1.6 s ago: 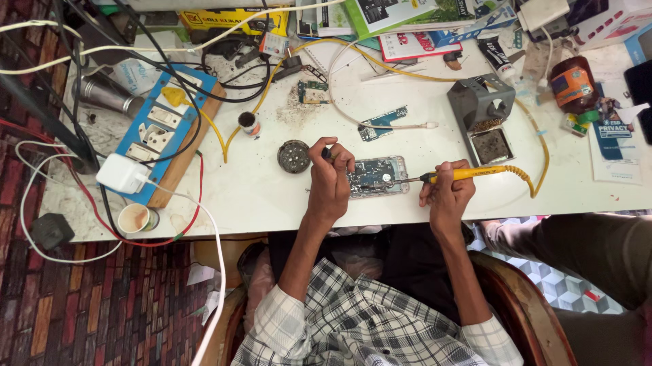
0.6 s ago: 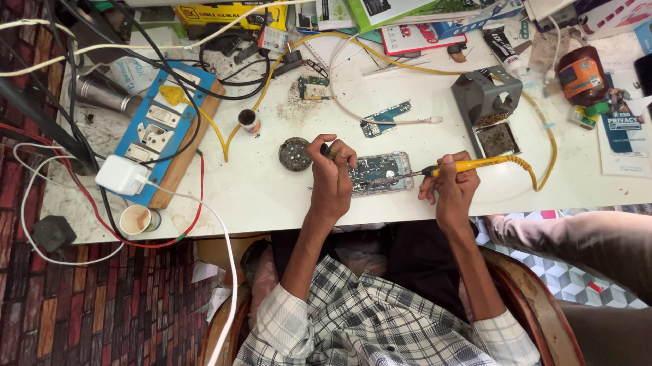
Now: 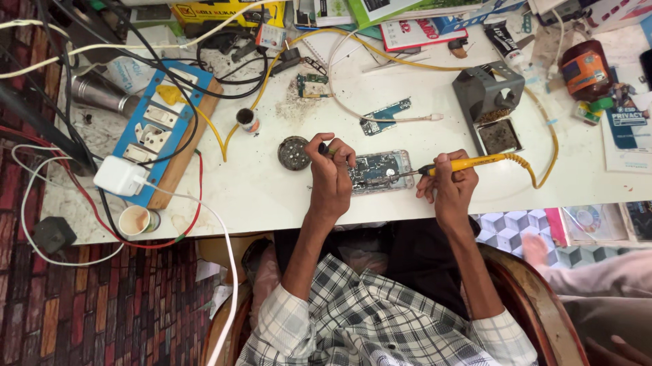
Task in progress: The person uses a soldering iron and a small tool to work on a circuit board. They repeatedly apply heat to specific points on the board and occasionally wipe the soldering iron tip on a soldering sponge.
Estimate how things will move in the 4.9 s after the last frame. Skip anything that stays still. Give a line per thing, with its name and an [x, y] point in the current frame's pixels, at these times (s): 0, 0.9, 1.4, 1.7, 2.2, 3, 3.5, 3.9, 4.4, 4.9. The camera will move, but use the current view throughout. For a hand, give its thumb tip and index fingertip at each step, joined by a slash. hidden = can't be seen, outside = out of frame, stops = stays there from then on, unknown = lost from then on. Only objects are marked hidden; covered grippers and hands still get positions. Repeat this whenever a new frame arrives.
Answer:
right hand: [443, 155]/[438, 167] [459, 158]/[449, 170] [455, 156]/[449, 169] [460, 157]/[453, 168] [452, 156]/[446, 168] stops

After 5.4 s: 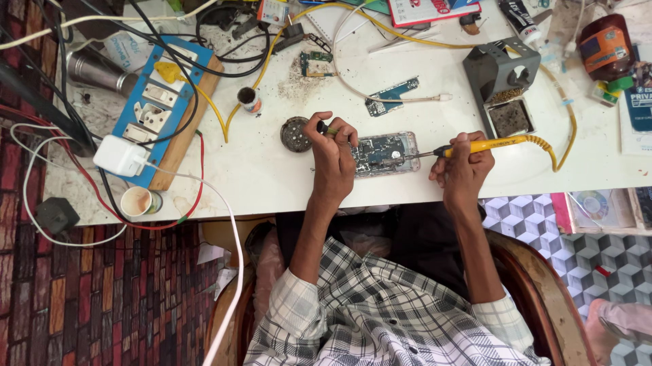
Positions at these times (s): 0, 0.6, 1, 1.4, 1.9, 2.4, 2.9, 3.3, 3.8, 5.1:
yellow soldering iron: [461, 148] [461, 148] [459, 149] [462, 152] [478, 147] [492, 152] [501, 154] [490, 159] [496, 170] [490, 193]
small black-capped green screwdriver: [327, 129] [328, 130] [328, 130] [328, 131] [299, 156] [266, 159] [281, 143] [335, 155] hidden [364, 203]
round dark tip-cleaning sponge tin: [297, 134] [297, 134] [297, 134] [297, 134] [297, 134] [297, 134] [298, 131] [357, 151] [399, 168] [370, 167]
left hand: [344, 128]/[335, 117] [345, 128]/[337, 116] [344, 129]/[336, 117] [345, 129]/[335, 118] [314, 154]/[320, 140] [275, 162]/[265, 147] [319, 150]/[279, 123] [370, 169]/[336, 134] [405, 186]/[381, 141] [374, 184]/[351, 153]
right hand: [464, 133]/[456, 149] [461, 135]/[455, 150] [461, 135]/[456, 151] [465, 137]/[457, 152] [482, 134]/[473, 141] [500, 136]/[498, 152] [520, 143]/[491, 150] [502, 146]/[477, 155] [510, 160]/[485, 165] [491, 178]/[485, 182]

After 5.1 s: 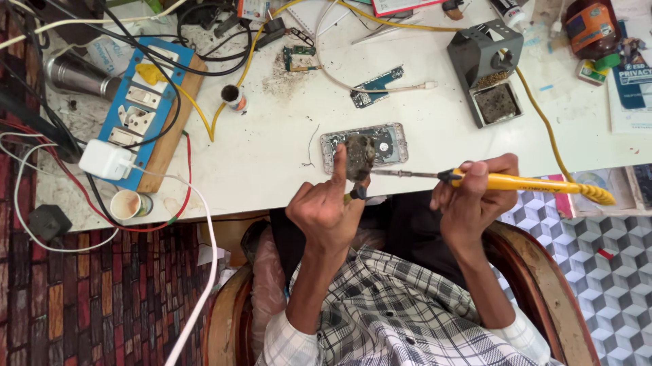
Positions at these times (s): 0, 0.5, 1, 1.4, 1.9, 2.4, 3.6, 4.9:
yellow soldering iron: [479, 180] [475, 171] [476, 186] [482, 174] [475, 187] [480, 182] [508, 143] [495, 128]
small black-capped green screwdriver: [354, 194] [356, 198] [352, 202] [365, 210] [357, 208] [346, 202] [333, 129] [358, 130]
round dark tip-cleaning sponge tin: [358, 158] [365, 163] [353, 161] [370, 167] [357, 165] [350, 164] [294, 144] [294, 144]
left hand: [364, 176]/[338, 144] [379, 180]/[341, 144] [365, 180]/[331, 150] [382, 186]/[346, 155] [368, 184]/[338, 158] [364, 175]/[326, 157] [335, 141]/[350, 142] [362, 131]/[371, 123]
right hand: [479, 164]/[474, 169] [485, 162]/[466, 166] [479, 168]/[471, 180] [495, 170]/[475, 172] [484, 174]/[471, 180] [491, 165]/[473, 178] [520, 133]/[504, 137] [508, 125]/[489, 119]

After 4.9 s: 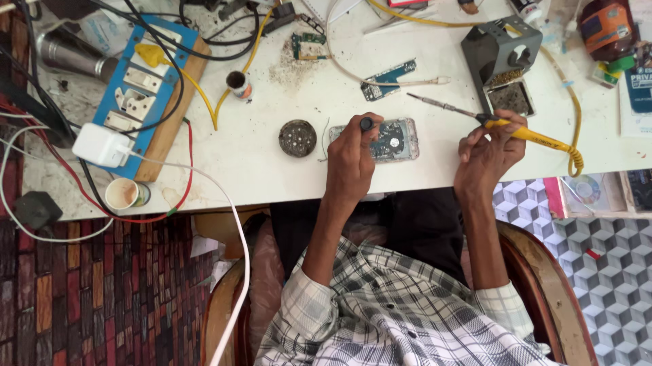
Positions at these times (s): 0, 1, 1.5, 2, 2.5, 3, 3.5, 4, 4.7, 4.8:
yellow soldering iron: [503, 126] [496, 133] [495, 135] [495, 133] [494, 133] [492, 133] [494, 133] [492, 132] [483, 132] [484, 133]
small black-capped green screwdriver: [366, 126] [352, 124] [357, 127] [351, 125] [350, 125] [352, 125] stops
right hand: [517, 124]/[496, 116] [503, 114]/[489, 131] [504, 117]/[492, 130] [503, 116]/[489, 129] [505, 116]/[489, 128] [503, 117]/[486, 129] [505, 116]/[489, 128] [502, 113]/[487, 127] [489, 116]/[481, 131] [491, 116]/[482, 130]

